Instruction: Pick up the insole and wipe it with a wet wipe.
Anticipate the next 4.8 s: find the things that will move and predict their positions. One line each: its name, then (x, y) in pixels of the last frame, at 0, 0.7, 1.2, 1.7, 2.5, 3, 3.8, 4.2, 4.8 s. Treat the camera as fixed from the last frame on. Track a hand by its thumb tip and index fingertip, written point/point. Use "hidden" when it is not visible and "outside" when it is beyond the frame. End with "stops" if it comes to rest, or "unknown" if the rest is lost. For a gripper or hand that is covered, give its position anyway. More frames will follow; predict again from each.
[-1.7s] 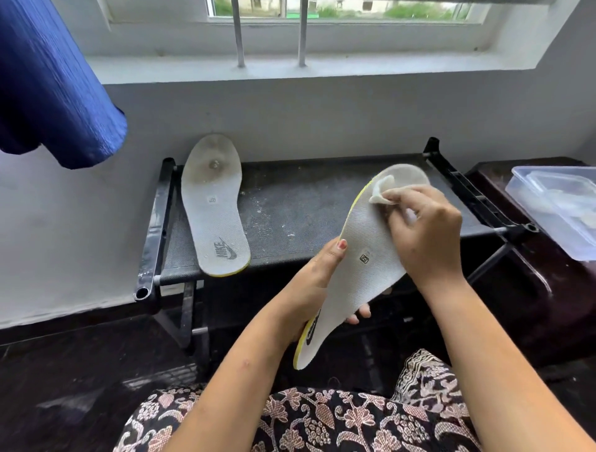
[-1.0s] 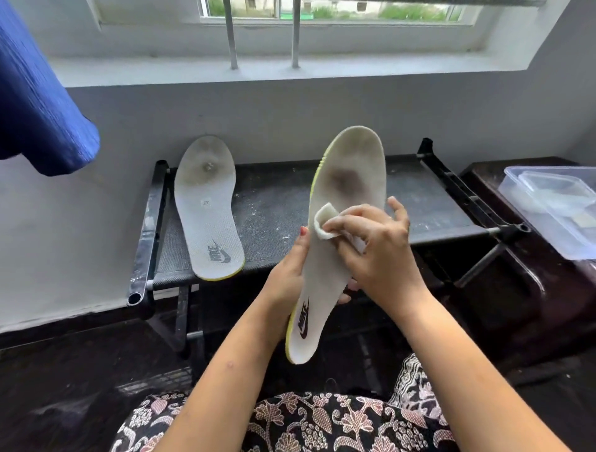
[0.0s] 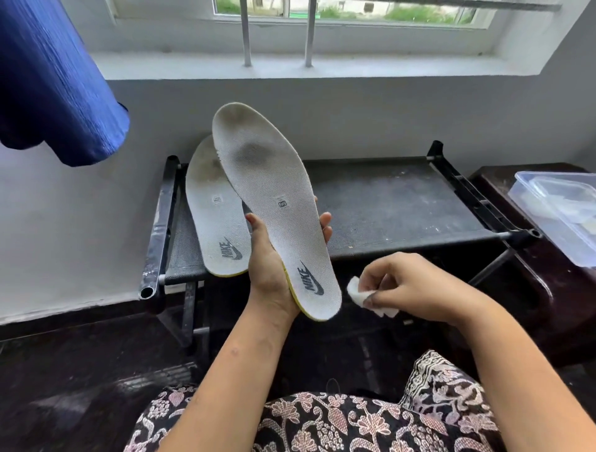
white Nike insole: (284, 210) (299, 213) (330, 202) (309, 192) stops
white Nike insole: (215, 205) (215, 205) (215, 205) (215, 205) (304, 220) (333, 270) (290, 253) (296, 258) (270, 233)
white wet wipe: (363, 295) (343, 234) (368, 208) (338, 215) (336, 204) (378, 251) (330, 217) (405, 170) (249, 239)
left hand: (253, 210)/(304, 200) (274, 208)/(328, 211) (284, 196)/(268, 156) (215, 223)/(199, 190) (296, 257)/(263, 194) (223, 196)/(281, 192) (178, 212)/(250, 185) (187, 210)/(259, 192) (207, 210)/(282, 204)
right hand: (365, 303)/(365, 301) (335, 241)/(336, 236) (355, 209)/(356, 208) (343, 228)/(330, 216) (332, 208)/(325, 201) (374, 280)/(360, 253) (329, 216)/(325, 200) (424, 151)/(437, 147) (276, 254)/(251, 236)

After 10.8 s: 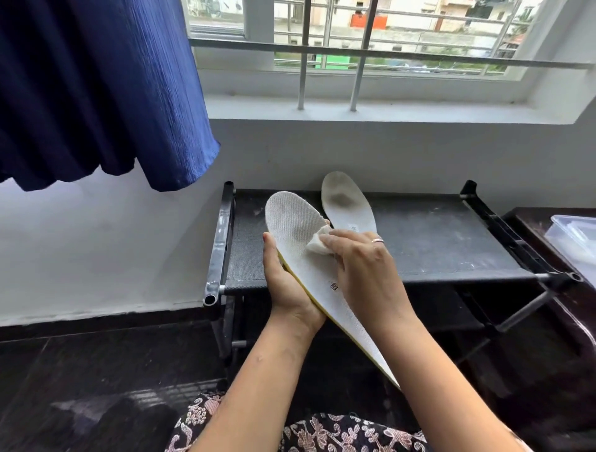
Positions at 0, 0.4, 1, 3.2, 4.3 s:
white Nike insole: hidden hidden (294, 259) (296, 256) (300, 241)
white wet wipe: (319, 241) (326, 250) (298, 291) (331, 298) (307, 288)
right hand: (343, 258)/(321, 241) (355, 267)/(330, 260) (299, 310)/(289, 292) (343, 303)/(326, 300) (327, 291)/(306, 284)

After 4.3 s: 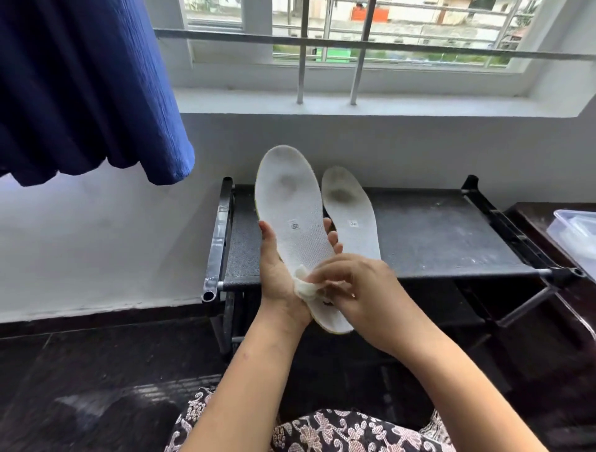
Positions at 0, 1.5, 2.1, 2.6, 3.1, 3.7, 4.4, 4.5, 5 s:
white Nike insole: (299, 237) hidden hidden (288, 220) (286, 216) (285, 217) (285, 220) (286, 221) (290, 232)
white wet wipe: (305, 284) (304, 264) (319, 270) (318, 289) (296, 275) (302, 281) (312, 286) (318, 290) (398, 239)
right hand: (326, 287)/(304, 280) (323, 272)/(304, 265) (338, 264)/(321, 273) (341, 283)/(318, 291) (298, 286)/(298, 284) (312, 290)/(302, 280) (324, 290)/(310, 287) (324, 293)/(315, 291) (398, 242)/(394, 235)

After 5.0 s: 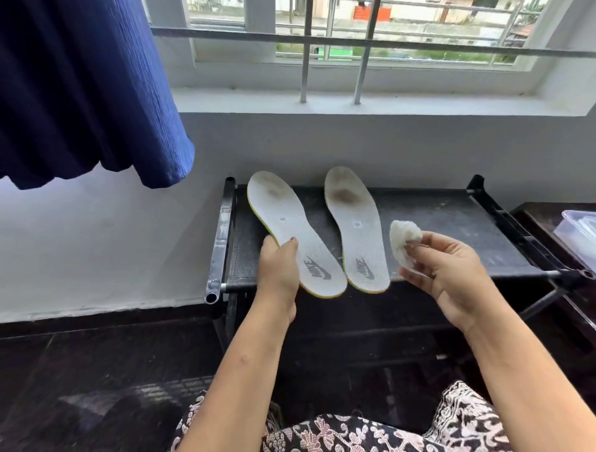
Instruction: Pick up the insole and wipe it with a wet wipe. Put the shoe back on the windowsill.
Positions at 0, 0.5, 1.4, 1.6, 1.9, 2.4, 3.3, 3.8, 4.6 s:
white Nike insole: (293, 233) (286, 235) (283, 221) stops
white wet wipe: (405, 241) (409, 250) (411, 250) (419, 249) (490, 293) outside outside outside outside
left hand: (291, 239)/(297, 233) (281, 238)/(262, 216) (278, 239)/(275, 220) (305, 248)/(304, 227) (380, 309)/(392, 280) (526, 310)/(549, 285) (577, 256)/(586, 240) outside outside
right hand: (403, 244)/(400, 236) (411, 258)/(405, 247) (428, 233)/(410, 236) (425, 244)/(433, 235) (501, 279)/(503, 284) outside outside outside outside

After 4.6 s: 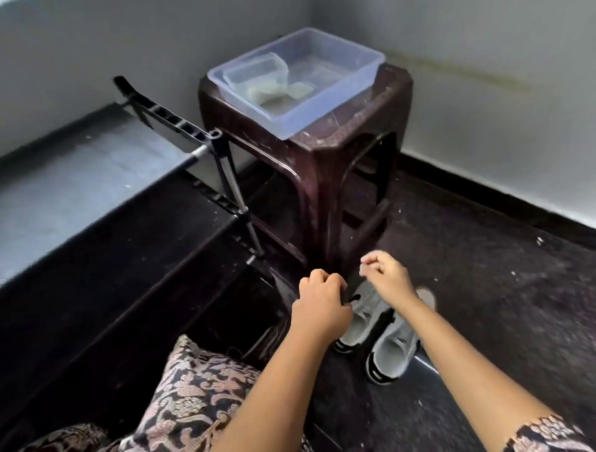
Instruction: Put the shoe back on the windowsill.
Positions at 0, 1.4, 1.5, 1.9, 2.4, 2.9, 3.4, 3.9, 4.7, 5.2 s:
white Nike sneaker: (361, 315) (373, 297) (371, 299) (361, 312) (351, 323) (357, 314) (300, 339) hidden outside outside
white Nike sneaker: (399, 341) (411, 316) (410, 317) (395, 341) (394, 338) (415, 324) (501, 435) hidden outside outside
left hand: (346, 299)/(344, 282) (357, 348)/(368, 315) (360, 343)/(370, 312) (364, 345)/(362, 327) (366, 337)/(357, 318) (382, 325)/(359, 292) (335, 350)/(313, 263) unknown
right hand: (359, 267)/(359, 264) (375, 339)/(368, 324) (377, 333)/(368, 313) (378, 346)/(378, 321) (374, 346)/(395, 331) (391, 327)/(410, 311) (368, 335)/(401, 271) unknown

